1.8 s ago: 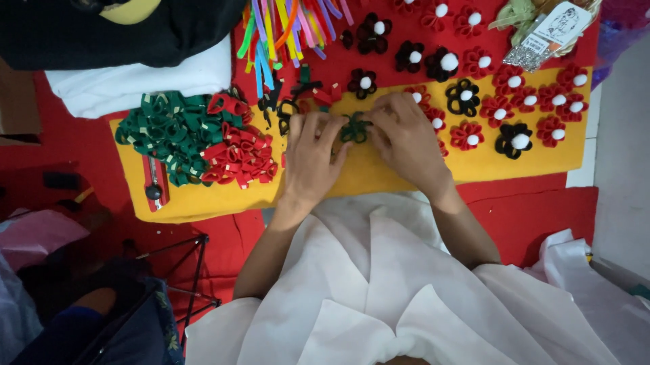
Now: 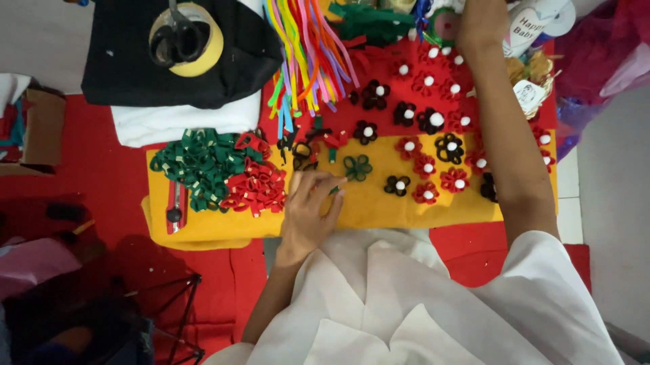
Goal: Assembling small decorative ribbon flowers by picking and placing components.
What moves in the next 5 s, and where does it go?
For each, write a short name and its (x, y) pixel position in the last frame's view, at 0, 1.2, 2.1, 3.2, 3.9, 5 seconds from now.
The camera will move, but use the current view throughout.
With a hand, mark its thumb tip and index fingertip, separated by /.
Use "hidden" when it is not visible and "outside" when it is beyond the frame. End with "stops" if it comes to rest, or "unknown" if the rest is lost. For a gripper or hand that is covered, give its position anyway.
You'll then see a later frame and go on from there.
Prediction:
white pom-pom: hidden (387, 114) (395, 110) hidden (391, 160) (290, 178)
left hand: (341, 188)/(346, 179) (342, 190)/(341, 174) (341, 186)/(337, 168) (331, 177)/(328, 165) (337, 162)/(325, 159) (255, 166)/(242, 157)
right hand: (463, 6)/outside (360, 176)/(361, 172) (391, 108)/(400, 107) (396, 115)/(377, 97) (389, 164)/(385, 154) (349, 193)/(339, 166)

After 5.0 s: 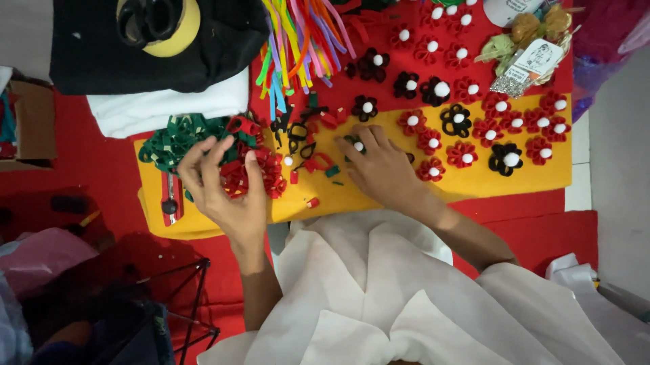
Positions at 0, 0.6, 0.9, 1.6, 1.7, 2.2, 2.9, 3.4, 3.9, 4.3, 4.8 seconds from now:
green ribbon flower: (354, 146) (361, 142) (380, 128) (382, 133) stops
white pom-pom: (359, 146) hidden hidden (386, 133) stops
red ribbon loop: (320, 161) (320, 161) (320, 161) (320, 161) (320, 161) (320, 161) (320, 161) (323, 160) (342, 155) stops
green ribbon loop: (332, 171) (332, 171) (332, 171) (332, 171) (332, 171) (332, 171) (332, 171) (332, 174) (378, 167) (355, 169) (358, 170)
left hand: (248, 148)/(232, 138) (257, 152)/(246, 141) (262, 150)/(250, 138) (297, 156)/(289, 136) (297, 157)/(289, 137) (304, 164)/(297, 147) (304, 166)/(304, 148) (322, 167)/(323, 167) (340, 158)/(340, 148) (245, 157)/(230, 143) (227, 150)/(224, 145)
right hand: (350, 172)/(339, 143) (356, 158)/(354, 141) (375, 143)/(372, 123) (384, 116)/(384, 108) (374, 114)/(378, 106) (372, 111)/(366, 104) (368, 110)/(366, 91) (341, 175)/(342, 170) (384, 163)/(376, 158) (359, 163)/(358, 162) (388, 160)/(384, 152)

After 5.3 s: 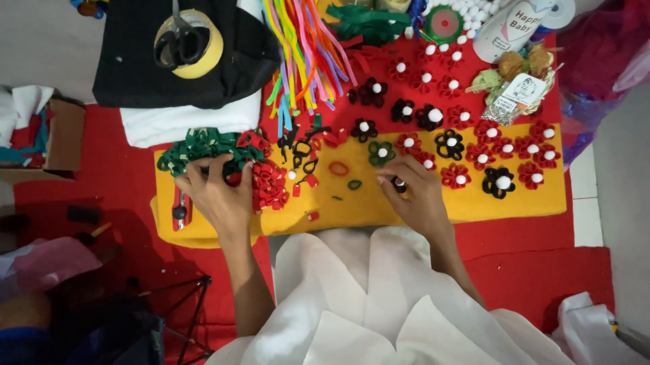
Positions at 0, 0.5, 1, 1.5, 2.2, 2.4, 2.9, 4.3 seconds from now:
green ribbon loop: hidden hidden (252, 155) (349, 163) (354, 152) (386, 156) (369, 177) (361, 183)
left hand: (244, 169)/(229, 161) (251, 162)/(233, 162) (252, 163)/(249, 167) (339, 164)/(339, 168) (340, 166)/(332, 157) (356, 192)/(350, 188) (347, 188)/(349, 187) (352, 190)/(343, 181)
right hand: (381, 176)/(376, 172) (372, 174)/(371, 171) (373, 172)/(372, 168) (360, 166)/(353, 145) (354, 157)/(353, 146) (378, 157)/(375, 149) (373, 177)/(373, 172) (365, 184)/(370, 180)

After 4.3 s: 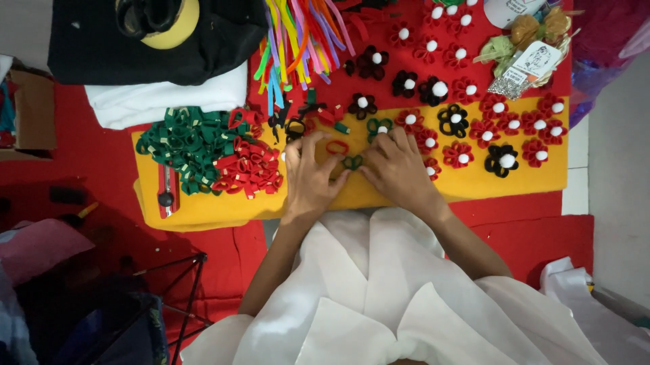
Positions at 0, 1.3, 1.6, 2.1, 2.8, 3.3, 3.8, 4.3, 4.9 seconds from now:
green ribbon loop: (348, 162) (348, 160) (348, 160) (348, 160) (348, 155) (343, 139) stops
green ribbon loop: (357, 161) (358, 158) (358, 160) (355, 162) (356, 155) (350, 140) stops
green ribbon loop: (342, 128) (344, 173) (343, 171) (343, 169) (343, 161) (339, 145) stops
green ribbon loop: (311, 96) (311, 96) (311, 96) (311, 96) (311, 96) (311, 96) (311, 96) (313, 93) (343, 135)
left hand: (348, 169)/(339, 160) (318, 170)/(312, 158) (340, 185)/(336, 162) (344, 184)/(339, 152) (347, 168)/(344, 149) (342, 149)/(340, 129) (291, 134)/(292, 133) (315, 100)/(306, 98) (335, 141)/(334, 133)
right hand: (362, 163)/(368, 158) (350, 172)/(357, 177) (350, 172)/(360, 177) (357, 168)/(363, 166) (360, 161)/(357, 147) (353, 149)/(352, 132) (375, 145)/(372, 126) (381, 158)/(379, 145) (353, 136)/(352, 123)

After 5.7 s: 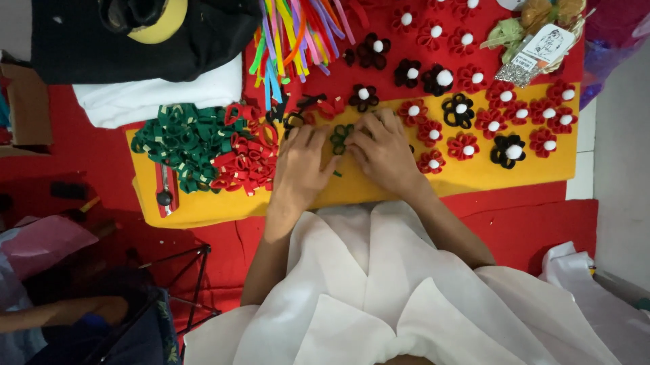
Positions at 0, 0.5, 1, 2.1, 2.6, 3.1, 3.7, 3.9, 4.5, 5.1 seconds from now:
green ribbon loop: hidden hidden hidden hidden hidden (168, 109) (344, 140) (352, 141) (362, 148) (353, 151)
left hand: (337, 156)/(329, 130) (348, 147)/(335, 125) (348, 145)/(338, 126) (228, 140)/(219, 129) (188, 120)/(171, 110) (166, 107)/(161, 106) (332, 142)/(326, 135) (343, 145)/(342, 139) (333, 161)/(333, 128) (336, 156)/(336, 130)
right hand: (350, 142)/(353, 144) (366, 137)/(365, 126) (360, 136)/(356, 124) (398, 124)/(397, 114) (395, 128)/(391, 122) (395, 132)/(395, 122) (358, 144)/(356, 123) (356, 144)/(353, 127) (367, 144)/(366, 134) (350, 157)/(361, 151)

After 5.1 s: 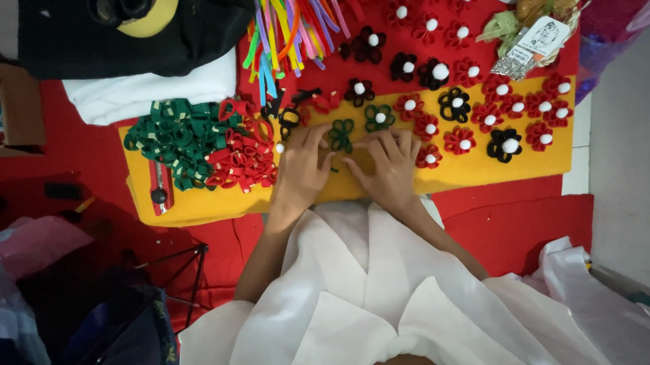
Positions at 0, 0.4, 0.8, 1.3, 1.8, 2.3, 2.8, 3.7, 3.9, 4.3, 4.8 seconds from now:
green ribbon loop: hidden hidden hidden hidden (177, 112) (328, 140) (354, 137) stops
left hand: (330, 151)/(330, 125) (329, 149)/(337, 117) (329, 145)/(336, 119) (269, 136)/(269, 119) (175, 112)/(173, 108) (314, 145)/(318, 139) (332, 139)/(338, 123) (343, 151)/(344, 120) (346, 151)/(344, 120) (339, 154)/(340, 117) (332, 149)/(341, 117)
right hand: (344, 152)/(356, 146) (352, 147)/(355, 140) (350, 148)/(355, 142) (353, 144)/(360, 138) (386, 131)/(383, 131) (339, 148)/(336, 133) (361, 138)/(356, 133) (365, 137)/(362, 133) stops

